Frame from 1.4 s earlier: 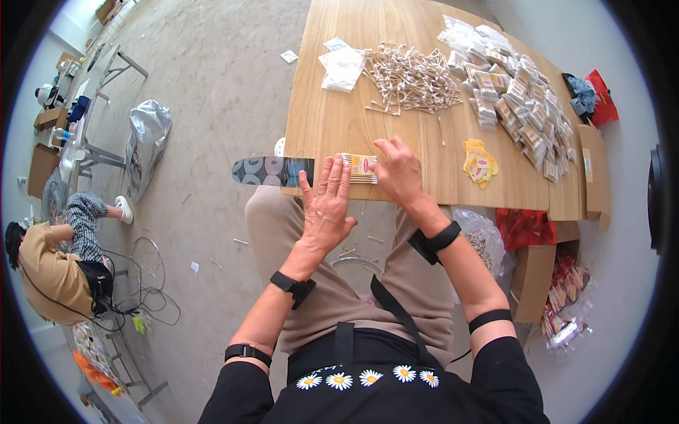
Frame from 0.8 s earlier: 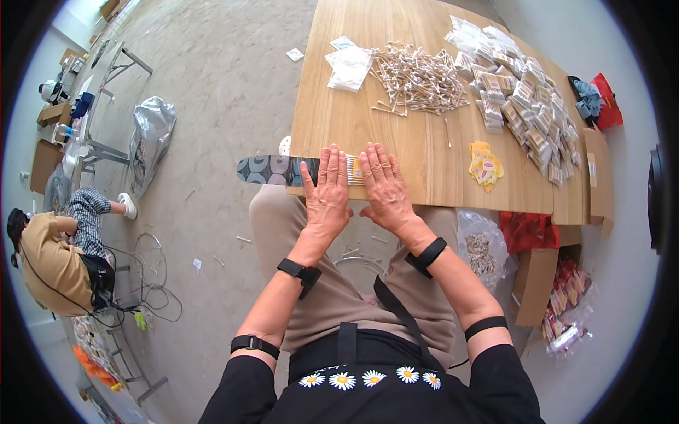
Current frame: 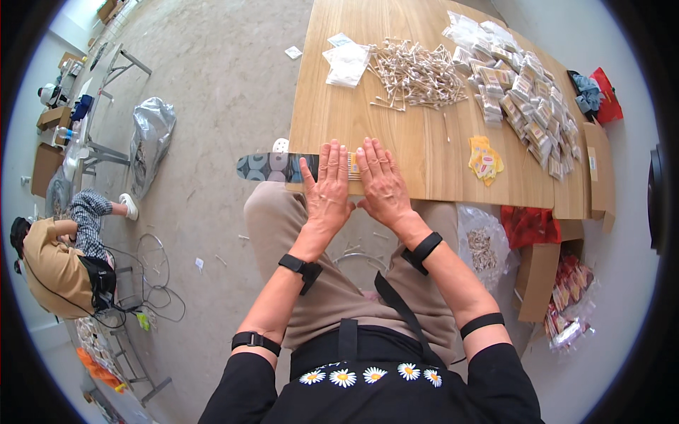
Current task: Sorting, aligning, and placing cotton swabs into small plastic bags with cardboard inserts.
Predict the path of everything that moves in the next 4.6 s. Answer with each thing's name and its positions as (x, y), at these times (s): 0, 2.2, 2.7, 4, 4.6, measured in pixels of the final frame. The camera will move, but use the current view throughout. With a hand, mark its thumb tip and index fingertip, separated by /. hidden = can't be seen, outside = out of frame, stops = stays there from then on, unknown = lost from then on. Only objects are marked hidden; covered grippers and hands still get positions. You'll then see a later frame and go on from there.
small clear plastic bag: hidden (323, 60) (303, 135) (257, 161) (218, 180)
left hand: (354, 204)/(343, 150) (321, 66)/(312, 66) (288, 139)/(267, 131) (279, 171)/(273, 170) (234, 180)/(234, 188)

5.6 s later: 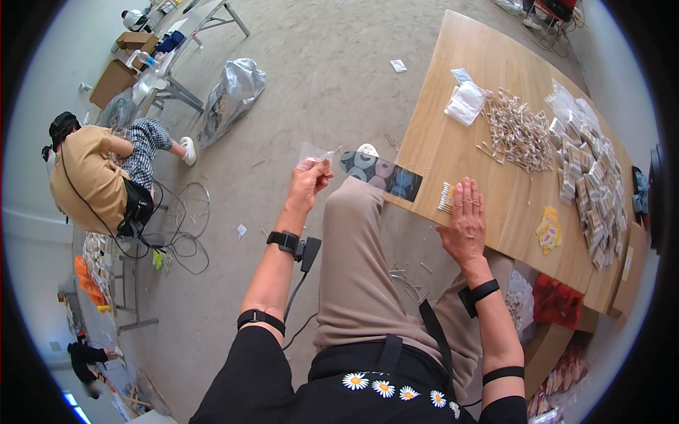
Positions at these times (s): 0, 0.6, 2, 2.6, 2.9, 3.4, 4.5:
row of aligned cotton swabs: (449, 198) (449, 198) (449, 198) (449, 198) (449, 198) hidden (397, 180)
yellow cardboard insert: (452, 197) (452, 197) (452, 197) (452, 197) (452, 197) hidden (400, 178)
small clear plastic bag: (316, 157) (326, 149) (360, 163) (355, 165) (364, 167) (373, 170) (354, 163)
left hand: (327, 159)/(323, 165) (337, 157)/(335, 162) (372, 156)/(365, 154) (380, 164)/(372, 161) (377, 191)/(372, 191) (391, 178)/(380, 168) (379, 165)/(381, 161)

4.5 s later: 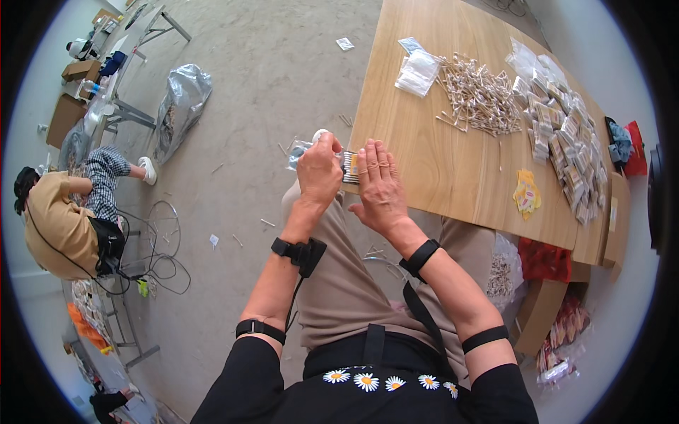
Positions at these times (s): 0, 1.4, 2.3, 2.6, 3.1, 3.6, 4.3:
row of aligned cotton swabs: (353, 167) (335, 163) (337, 166) stops
yellow cardboard insert: (355, 164) (339, 159) (345, 161) (347, 162) (348, 162) (341, 161) (341, 161)
left hand: (333, 153)/(333, 149) (326, 181)/(326, 186) (335, 152)/(333, 150) (327, 150)/(326, 149) stops
right hand: (354, 205)/(365, 151) (338, 188)/(350, 145) (350, 189)/(349, 149) (356, 200)/(374, 150) (350, 201)/(372, 152) (344, 192)/(354, 150) (350, 191)/(362, 157)

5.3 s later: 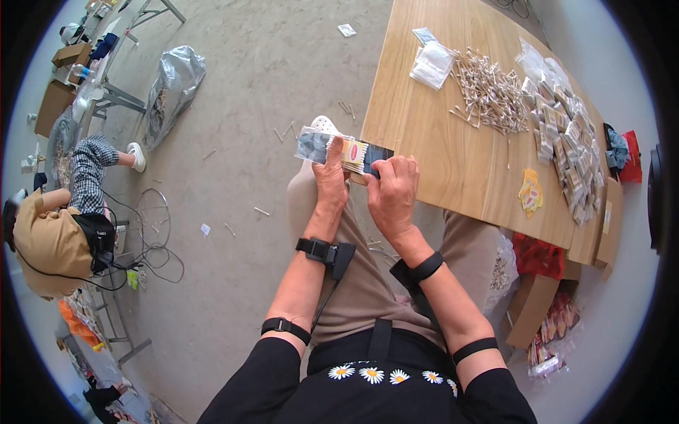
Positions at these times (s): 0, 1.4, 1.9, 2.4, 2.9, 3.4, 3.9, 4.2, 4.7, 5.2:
few loose cotton swabs: hidden hidden hidden hidden hidden hidden (457, 115) (443, 133) (447, 135) (437, 139)
left hand: (337, 138)/(337, 137) (311, 136)/(324, 132) (322, 133)/(319, 136) (324, 133)/(321, 135) (322, 133)/(321, 131) (324, 132)/(319, 134) (276, 140)/(272, 144) (345, 417)/(516, 238) unknown
right hand: (368, 180)/(376, 166) (348, 186)/(364, 136) (346, 189)/(362, 138) (341, 186)/(358, 138) (347, 190)/(377, 140) (347, 186)/(376, 140) (439, 137)/(462, 118) (435, 162)/(456, 139) (454, 169)/(476, 147) (433, 176)/(448, 150)

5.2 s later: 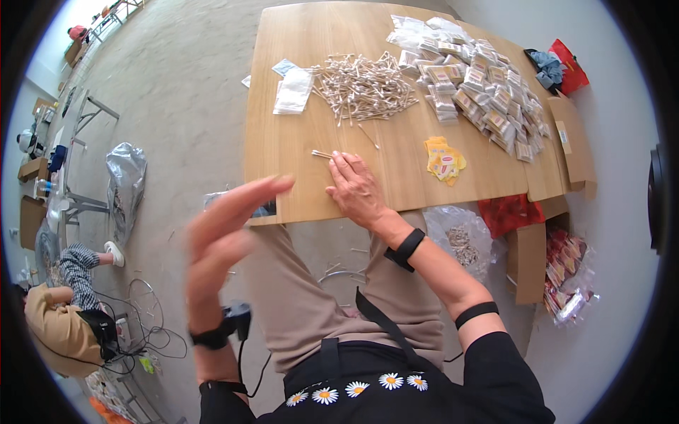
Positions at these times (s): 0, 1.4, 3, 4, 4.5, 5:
few loose cotton swabs: (324, 155) (333, 163) stops
left hand: (242, 251)/(252, 211) (354, 225)/(336, 165) unknown
right hand: (330, 190)/(334, 161) (344, 157)/(347, 155) (319, 116)/(319, 114) (282, 127)/(286, 96) (331, 110)/(344, 81) (415, 133)/(427, 119)

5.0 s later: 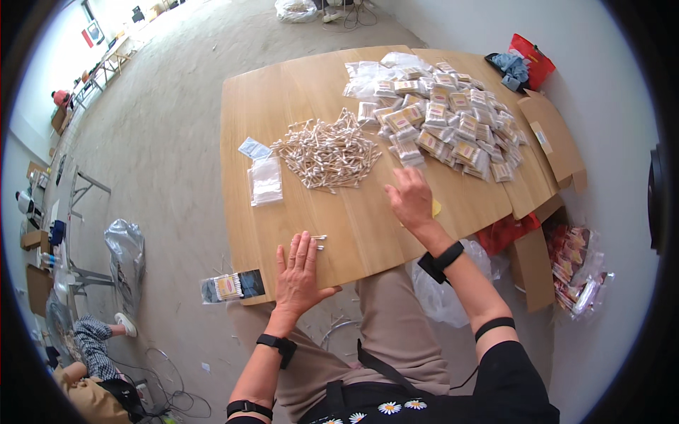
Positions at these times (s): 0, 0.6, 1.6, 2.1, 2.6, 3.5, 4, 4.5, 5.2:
bunch of clear plastic bags: hidden hidden (353, 91) (353, 92) (289, 103) (284, 272) (314, 280) (329, 280) (328, 296)
single clear zip bag: hidden hidden hidden hidden hidden (365, 266) (334, 281) (340, 283) (332, 298)
right hand: (387, 189)/(396, 171) (450, 202)/(457, 204) (458, 213)/(466, 222) (459, 213)/(466, 221) (458, 206)/(465, 215) (365, 272)/(364, 280) (341, 286)/(334, 294) (347, 287)/(343, 292) (344, 295)/(342, 299)

